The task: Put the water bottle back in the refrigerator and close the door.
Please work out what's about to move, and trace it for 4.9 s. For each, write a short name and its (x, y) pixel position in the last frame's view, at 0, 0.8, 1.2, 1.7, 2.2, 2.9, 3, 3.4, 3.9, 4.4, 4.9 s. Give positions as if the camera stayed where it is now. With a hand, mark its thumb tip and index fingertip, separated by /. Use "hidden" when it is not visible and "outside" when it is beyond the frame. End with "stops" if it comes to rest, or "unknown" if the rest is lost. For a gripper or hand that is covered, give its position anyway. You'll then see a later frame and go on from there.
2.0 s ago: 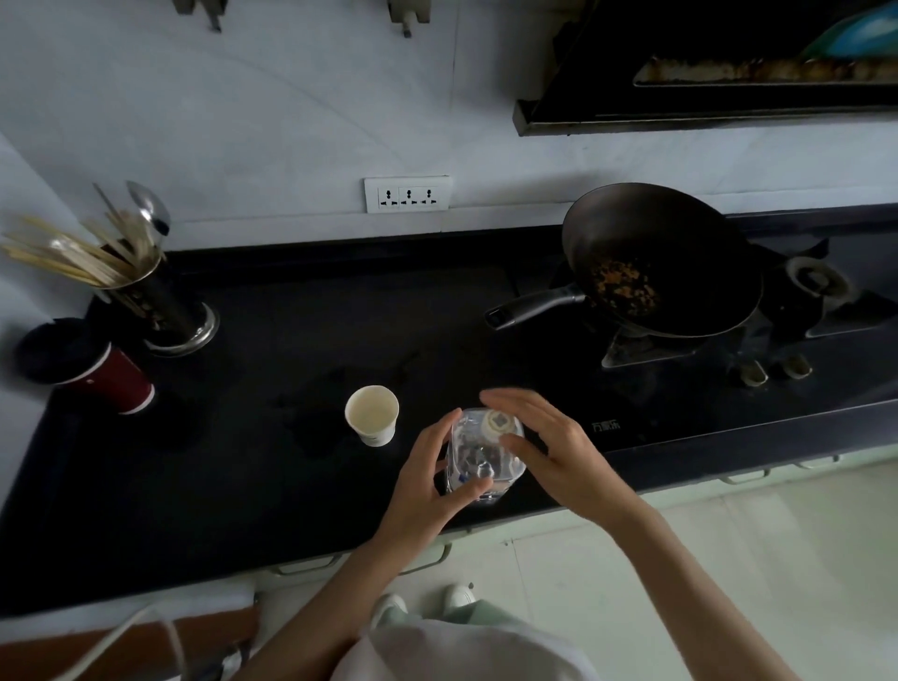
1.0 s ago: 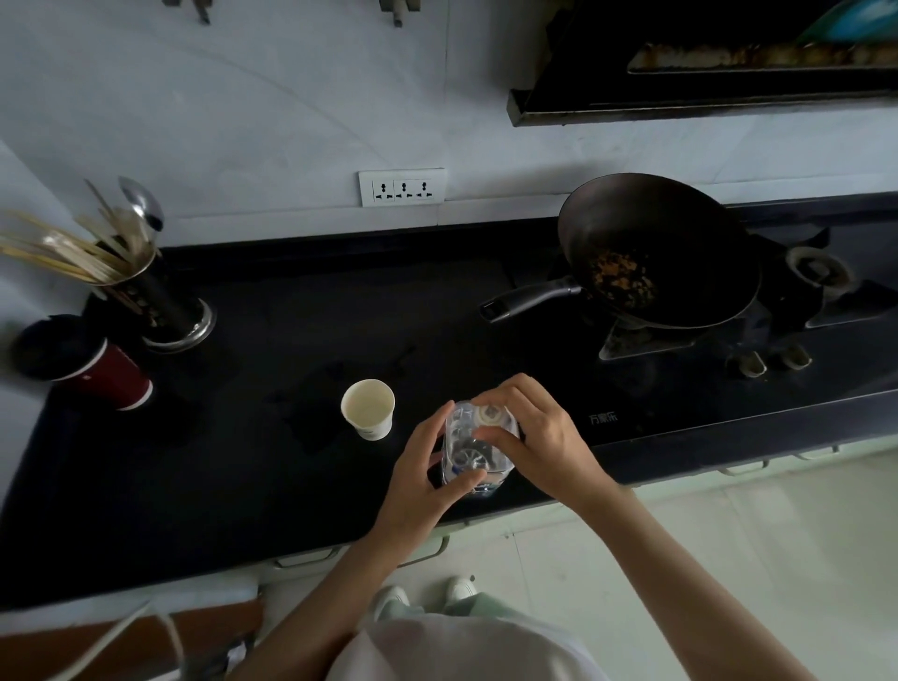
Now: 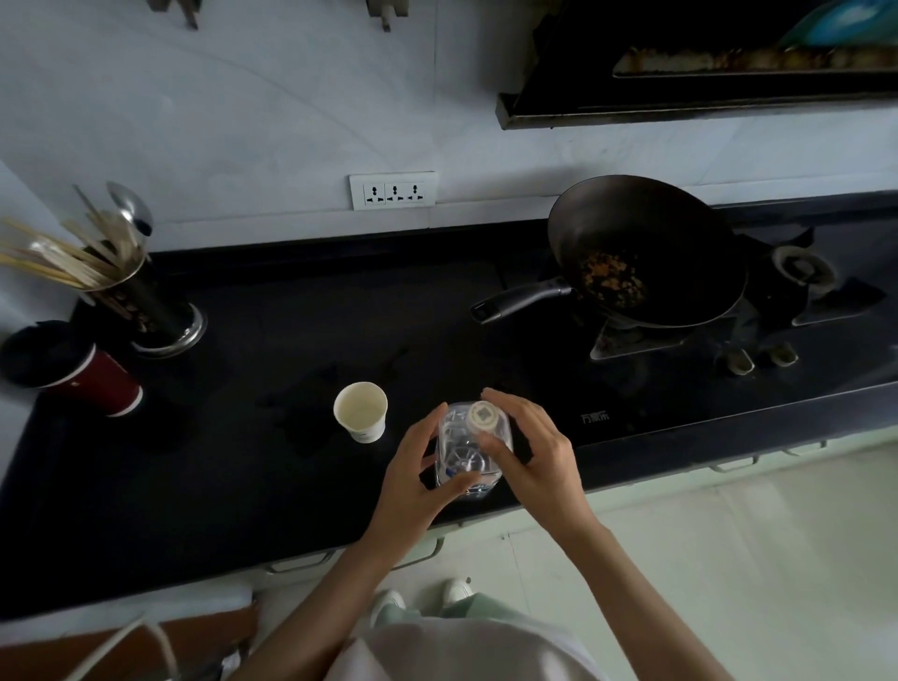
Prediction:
clear plastic water bottle: (470, 448) (476, 438) (547, 429) outside outside hidden hidden hidden hidden hidden hidden
left hand: (481, 472)/(449, 406) (473, 461)/(443, 393) (537, 438)/(534, 363) outside outside unknown
right hand: (480, 433)/(487, 390) (485, 462)/(511, 394) (546, 453)/(608, 403) outside outside unknown

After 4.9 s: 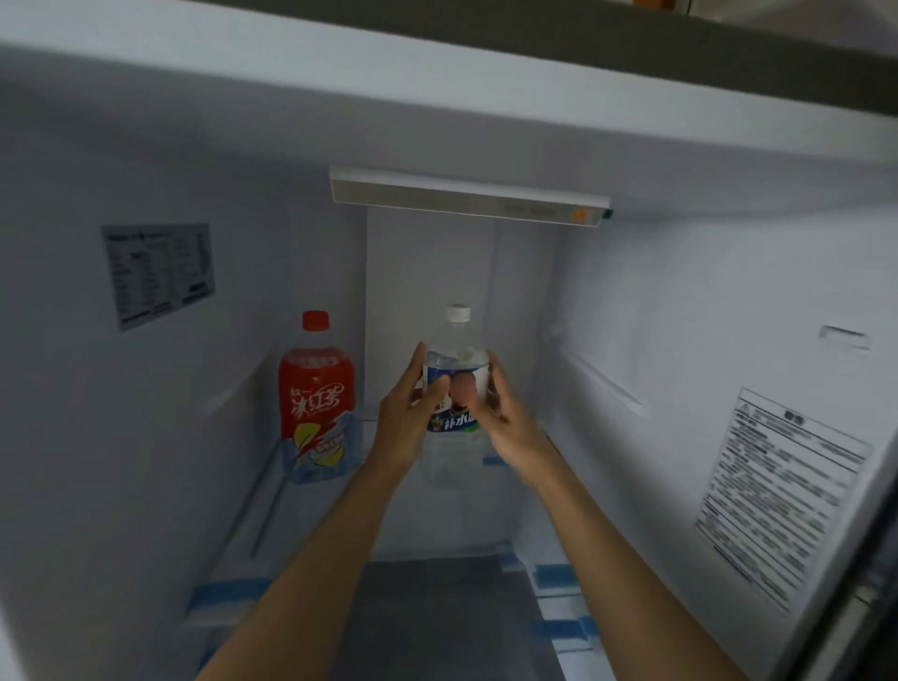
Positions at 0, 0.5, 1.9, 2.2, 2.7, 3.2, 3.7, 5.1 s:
left hand: (453, 375)/(423, 344) (437, 394)/(414, 354) outside unknown
right hand: (465, 396)/(484, 354) (452, 402)/(473, 359) outside unknown

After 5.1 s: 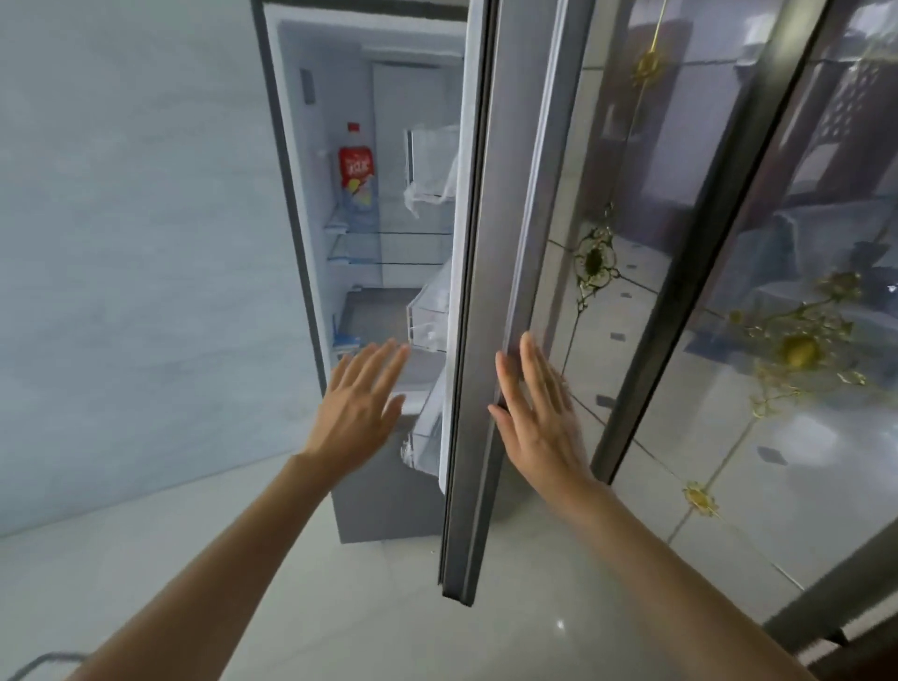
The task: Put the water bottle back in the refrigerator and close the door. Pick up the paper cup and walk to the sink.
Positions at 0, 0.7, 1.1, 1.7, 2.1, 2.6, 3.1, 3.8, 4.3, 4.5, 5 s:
dark gray refrigerator door: (491, 281) (407, 231) (382, 201) (379, 173) (371, 184) (362, 229) (362, 229) (362, 229) hidden hidden hidden
left hand: (402, 395)/(402, 352) (324, 405)/(321, 371) (286, 351)/(290, 326) (287, 302)/(286, 285) (266, 302)/(266, 301) (220, 379)/(215, 357) (336, 457)/(340, 434) (608, 581)/(623, 550) (789, 632)/(819, 620) outside outside
right hand: (492, 401)/(506, 347) (309, 335)/(324, 279) (276, 293)/(284, 241) (286, 255)/(288, 217) (281, 252)/(286, 221) (284, 345)/(299, 340) (418, 467)/(436, 466) outside outside outside outside

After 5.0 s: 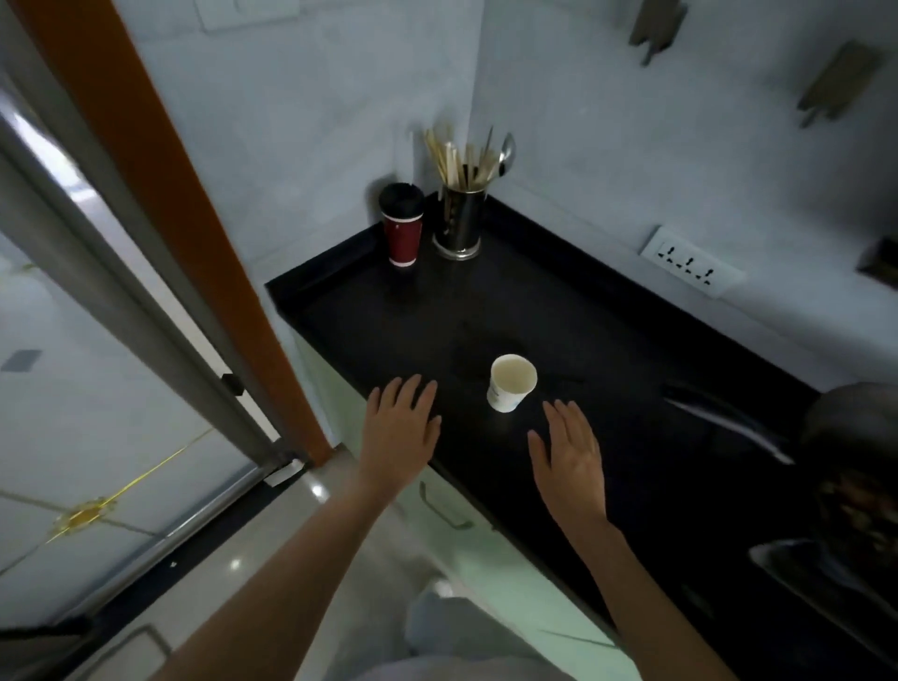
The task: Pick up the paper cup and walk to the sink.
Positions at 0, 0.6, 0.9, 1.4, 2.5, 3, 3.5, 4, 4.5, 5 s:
white paper cup: (511, 382) (511, 382) (511, 381) (513, 368) (617, 618) outside hidden hidden hidden hidden
left hand: (433, 421)/(426, 389) (470, 390)/(480, 363) (473, 399)/(492, 372) (470, 385)/(496, 357) (543, 568)/(591, 577) outside outside unknown
right hand: (535, 434)/(551, 411) (497, 405)/(540, 378) (488, 391)/(526, 372) (490, 373)/(525, 361) (570, 600)/(647, 623) outside unknown

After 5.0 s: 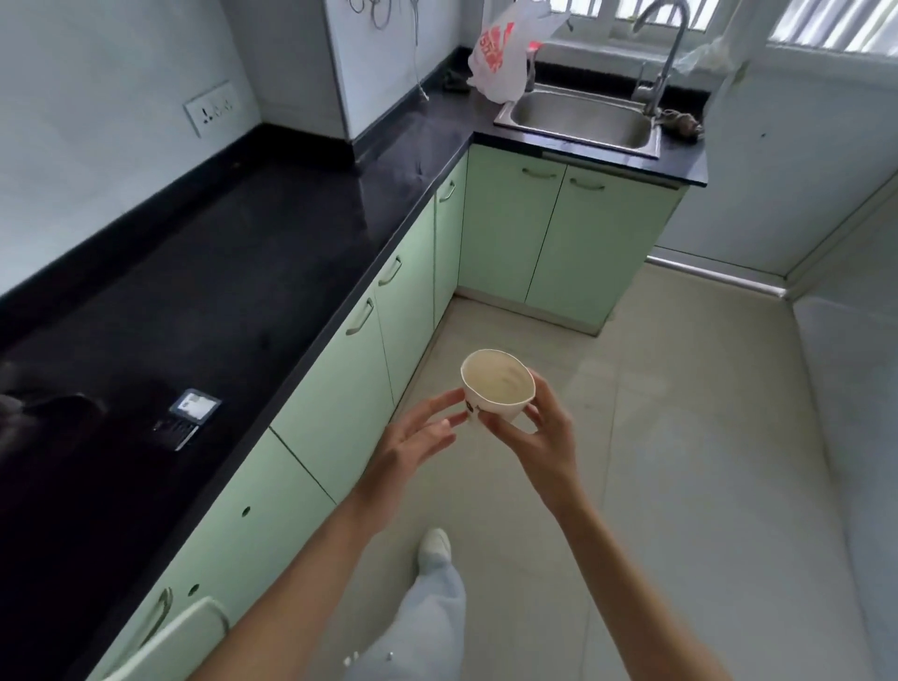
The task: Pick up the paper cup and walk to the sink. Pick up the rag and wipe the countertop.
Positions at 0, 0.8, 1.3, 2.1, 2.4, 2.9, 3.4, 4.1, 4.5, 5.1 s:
white paper cup: (495, 386) (474, 182) (420, 146) (361, 145) (355, 158) (357, 166) stops
left hand: (449, 421)/(469, 391) (458, 199)/(461, 184) (418, 158)/(411, 151) (362, 149)/(351, 147) (361, 162)/(347, 161) (360, 165)/(348, 166) (339, 168)/(327, 155) (396, 145)/(387, 149) (501, 149)/(494, 146) (629, 159)/(629, 145)
right hand: (478, 411)/(501, 371) (469, 196)/(475, 170) (421, 157)/(415, 134) (364, 153)/(357, 136) (361, 165)/(352, 151) (366, 172)/(352, 156) (369, 153)/(357, 135) (428, 132)/(428, 132) (543, 144)/(545, 144) (676, 165)/(684, 167)

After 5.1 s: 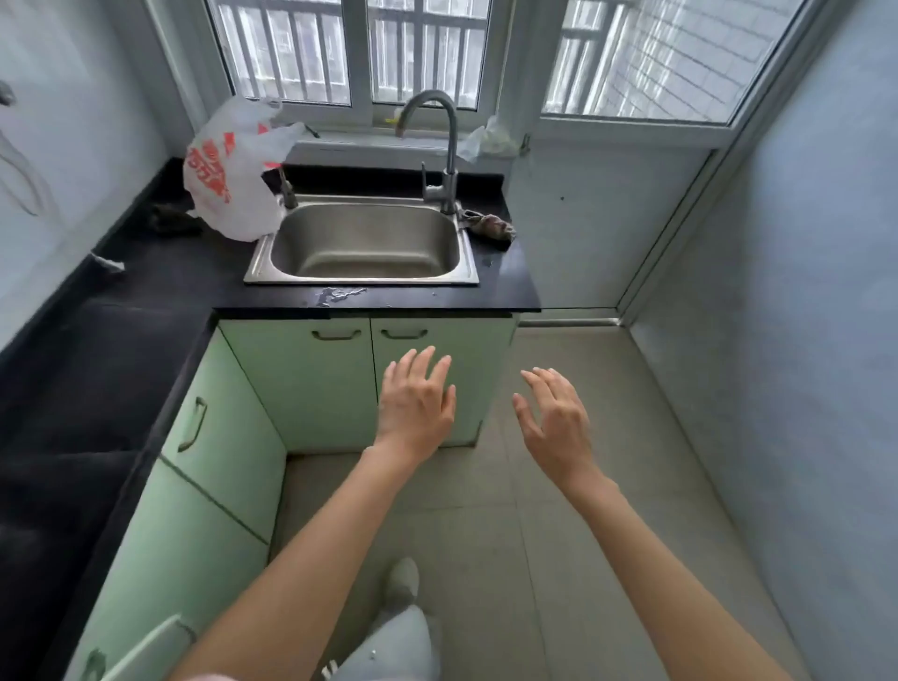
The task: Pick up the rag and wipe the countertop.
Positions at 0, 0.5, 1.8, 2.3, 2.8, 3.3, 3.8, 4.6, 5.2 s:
pink patterned rag: (488, 226) (488, 226) (488, 226) (472, 223) (486, 212) (491, 232) (503, 368) outside hidden
left hand: (447, 390)/(440, 360) (453, 293)/(449, 273) (453, 242)/(445, 232) (449, 233)/(439, 229) (457, 223)/(439, 228) (484, 279)/(461, 293) (556, 456)/(535, 490) outside unknown
right hand: (519, 399)/(527, 382) (521, 286)/(530, 274) (490, 226)/(490, 213) (480, 237)/(476, 222) (489, 210)/(485, 197) (495, 229)/(479, 216) (511, 363)/(485, 362) outside unknown

